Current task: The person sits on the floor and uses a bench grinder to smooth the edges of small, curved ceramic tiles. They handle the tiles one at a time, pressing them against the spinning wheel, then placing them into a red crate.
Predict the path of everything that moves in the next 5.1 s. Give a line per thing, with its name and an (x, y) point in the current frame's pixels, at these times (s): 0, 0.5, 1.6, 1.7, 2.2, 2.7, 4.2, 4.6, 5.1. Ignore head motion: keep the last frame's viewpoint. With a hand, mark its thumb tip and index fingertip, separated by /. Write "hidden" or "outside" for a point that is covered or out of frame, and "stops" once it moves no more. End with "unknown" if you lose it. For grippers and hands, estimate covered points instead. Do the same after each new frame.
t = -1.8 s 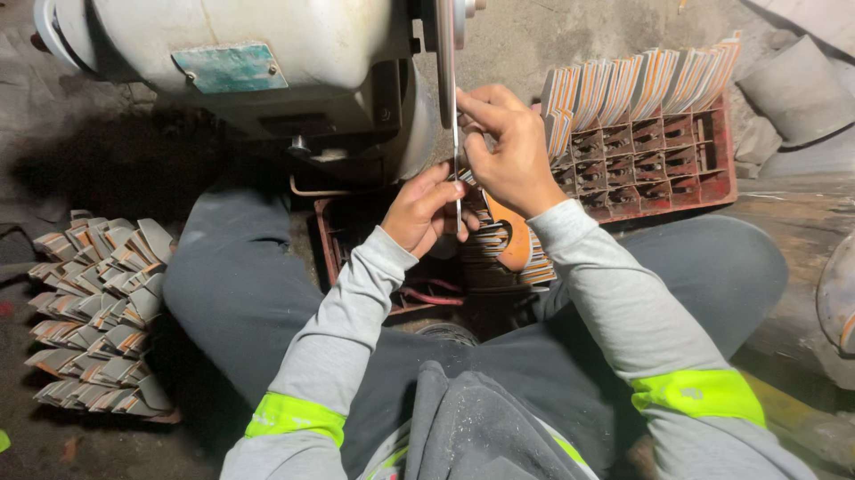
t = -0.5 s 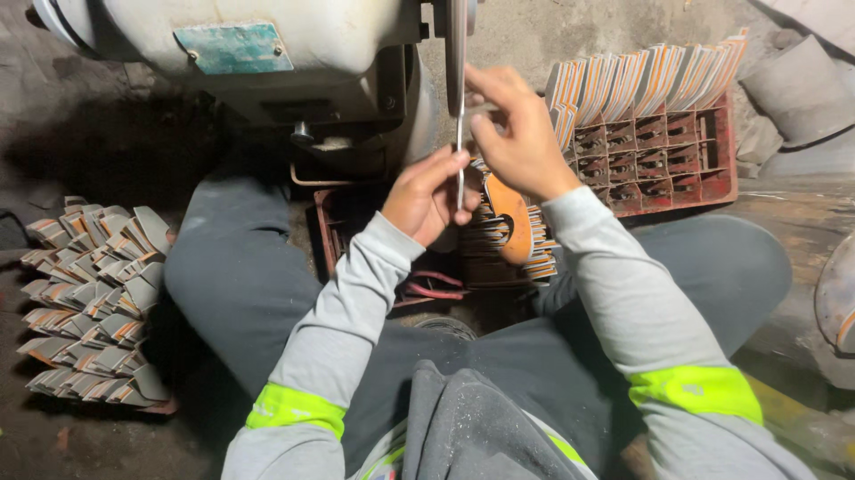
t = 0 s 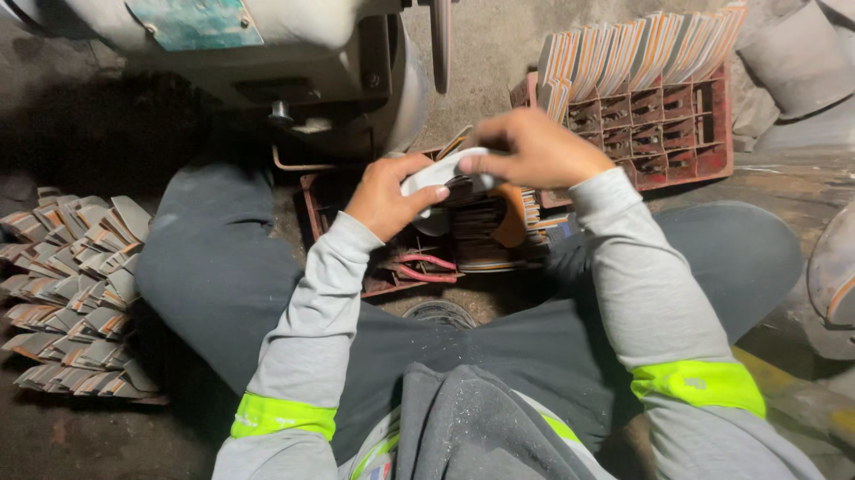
white curved tile: (444, 172) (451, 200) (504, 178) (507, 191) hidden hidden hidden hidden hidden
small stack of grey, orange and white tiles: (512, 213) (512, 213) hidden hidden (502, 180) (447, 195) (604, 74) (555, 96) (561, 99)
white curved tile: (427, 221) (427, 221) (427, 221) (427, 221) (427, 221) (427, 221) (410, 192) (404, 184) (404, 192)
left hand: (445, 192)/(439, 170) (452, 212)/(441, 203) (511, 259)/(512, 225) (502, 261)/(500, 230) (482, 229)/(471, 196) (404, 155)/(418, 160) (400, 175)/(391, 166) (407, 192)/(390, 185) (411, 194)/(380, 173)
right hand: (469, 164)/(474, 162) (466, 203)/(480, 195) (520, 179)/(524, 166) (518, 190)/(529, 181) (513, 193)/(529, 174) (466, 208)/(447, 179) (610, 83)/(627, 76) (563, 113)/(576, 108) (536, 104)/(539, 83)

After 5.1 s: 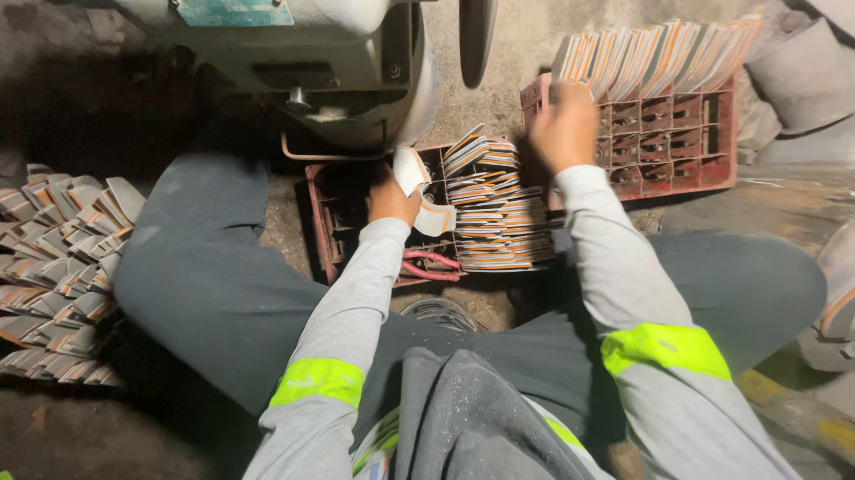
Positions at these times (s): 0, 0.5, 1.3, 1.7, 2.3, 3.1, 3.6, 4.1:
white curved tile: (419, 191) (454, 167) (491, 64) (491, 110) (489, 70) (509, 146) (492, 53) (501, 130)
left hand: (417, 191)/(386, 169) (463, 200)/(443, 173) (494, 131)/(477, 85) (490, 206)/(494, 164) (486, 145)/(475, 113) (472, 214)/(473, 167) (484, 128)/(484, 102) (470, 206)/(467, 157)
right hand: (550, 106)/(554, 85) (478, 175)/(477, 159) (509, 65)/(491, 4) (517, 139)/(493, 80) (512, 81)/(486, 19) (522, 158)/(494, 132) (514, 53)/outside (515, 158)/(488, 119)

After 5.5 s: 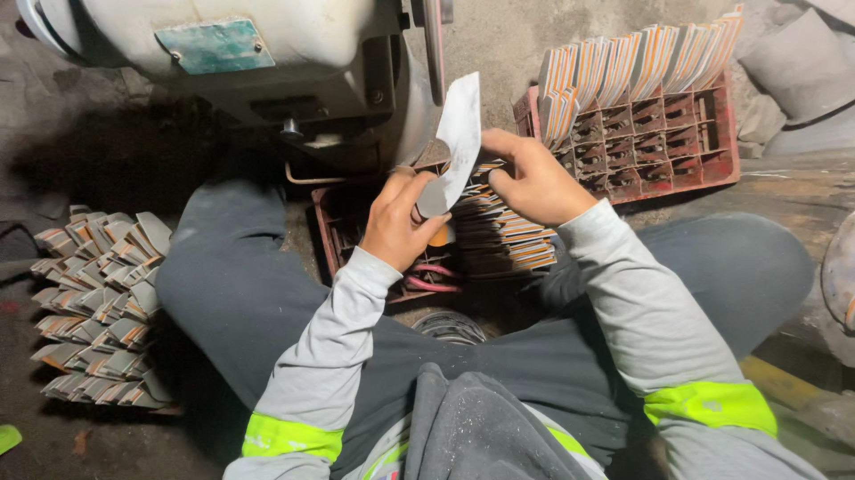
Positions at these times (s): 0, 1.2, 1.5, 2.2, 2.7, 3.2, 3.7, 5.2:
white curved tile: (457, 144) (458, 151) (465, 180) (442, 75) (445, 115) (450, 126) (441, 142) (452, 76)
left hand: (445, 218)/(433, 177) (473, 230)/(460, 201) (498, 245)/(473, 203) (465, 132)/(463, 101) (468, 188)/(463, 152) (465, 195)/(448, 141) (458, 211)/(437, 156) (460, 147)/(448, 113)
right hand: (494, 177)/(460, 141) (490, 201)/(454, 149) (500, 192)/(484, 155) (474, 80)/(443, 30) (477, 129)/(447, 85) (477, 126)/(454, 90) (478, 145)/(441, 107) (473, 87)/(454, 44)

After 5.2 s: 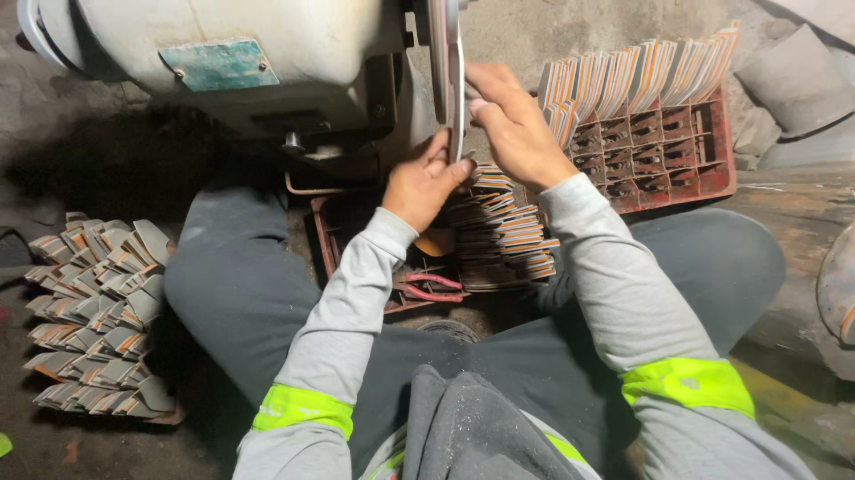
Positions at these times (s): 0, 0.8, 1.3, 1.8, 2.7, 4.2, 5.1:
white curved tile: (458, 96) (480, 178) (484, 166) (458, 111) (473, 204) (456, 101) (485, 226)
orange curved tile: (430, 244) (430, 244) (430, 244) (430, 244) (430, 244) (430, 244) (423, 222)
left hand: (466, 166)/(454, 130) (440, 235)/(439, 196) (449, 233)/(446, 194) (472, 194)/(464, 158) (472, 269)/(463, 237) (460, 159)/(450, 138) (422, 235)/(427, 230)
right hand: (480, 109)/(462, 66) (495, 185)/(487, 181) (504, 166)/(494, 166) (481, 115)/(462, 95) (497, 218)/(472, 179) (473, 102)/(451, 46) (507, 212)/(509, 201)

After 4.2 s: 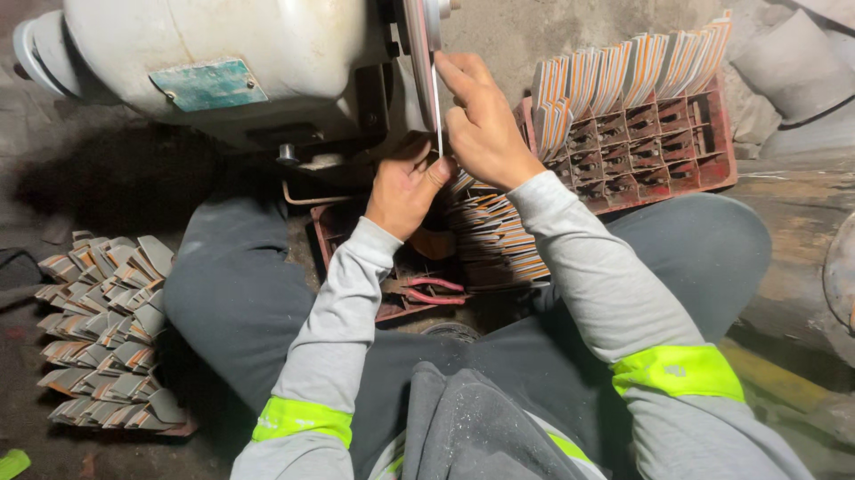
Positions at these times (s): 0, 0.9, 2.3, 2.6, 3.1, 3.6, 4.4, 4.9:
white curved tile: (437, 109) (480, 229) (495, 239) stops
orange curved tile: (430, 243) (419, 226) (442, 153) (459, 171) (437, 118) (446, 150) (441, 140) (454, 159)
left hand: (449, 164)/(439, 143) (420, 239)/(425, 234) (465, 217)/(462, 180) (454, 226)/(431, 178) (451, 179)/(454, 149) (461, 218)/(459, 182) (457, 206)/(462, 195) (457, 230)/(438, 188)
right hand: (458, 107)/(433, 54) (503, 213)/(504, 202) (480, 155)/(445, 111) (488, 158)/(469, 130) (462, 111)/(433, 63) (464, 153)/(443, 115) (463, 147)/(433, 97) (470, 161)/(450, 130)

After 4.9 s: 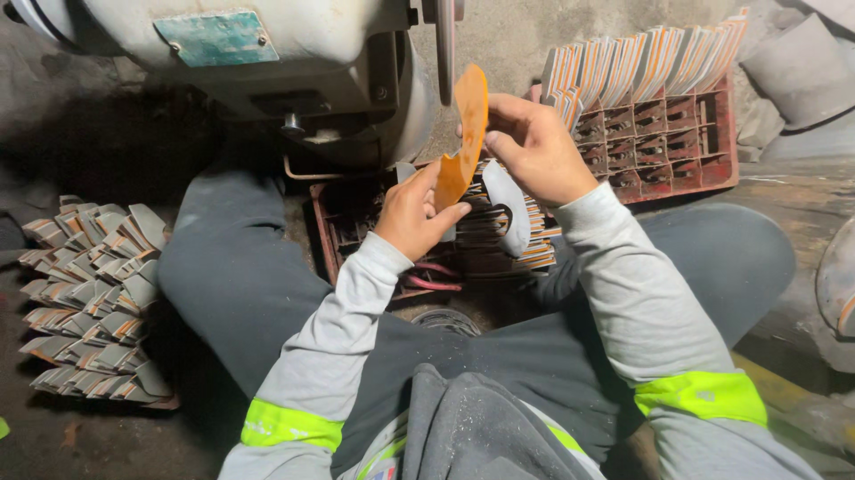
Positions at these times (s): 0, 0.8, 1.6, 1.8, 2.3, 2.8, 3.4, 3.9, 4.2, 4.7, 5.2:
orange curved tile: (466, 136) (451, 82) (463, 127) (453, 84) (452, 75) (468, 165) (463, 117) (451, 91) (452, 112) (457, 153) (451, 114)
left hand: (463, 211)/(446, 167) (462, 141)/(467, 144) (475, 203)/(470, 177) (463, 151)/(469, 131) (461, 131)/(463, 135) (510, 237)/(479, 224) (477, 197)/(464, 129) (461, 124)/(472, 91) (464, 165)/(474, 122) (476, 226)/(448, 152) (460, 151)/(469, 102)
right hand: (484, 139)/(464, 105) (471, 90)/(442, 30) (486, 146)/(465, 91) (477, 114)/(453, 44) (476, 94)/(443, 28) (494, 212)/(475, 166) (484, 102)/(466, 85) (482, 76)/(449, 26) (481, 105)/(448, 57) (487, 148)/(464, 127) (476, 87)/(445, 46)

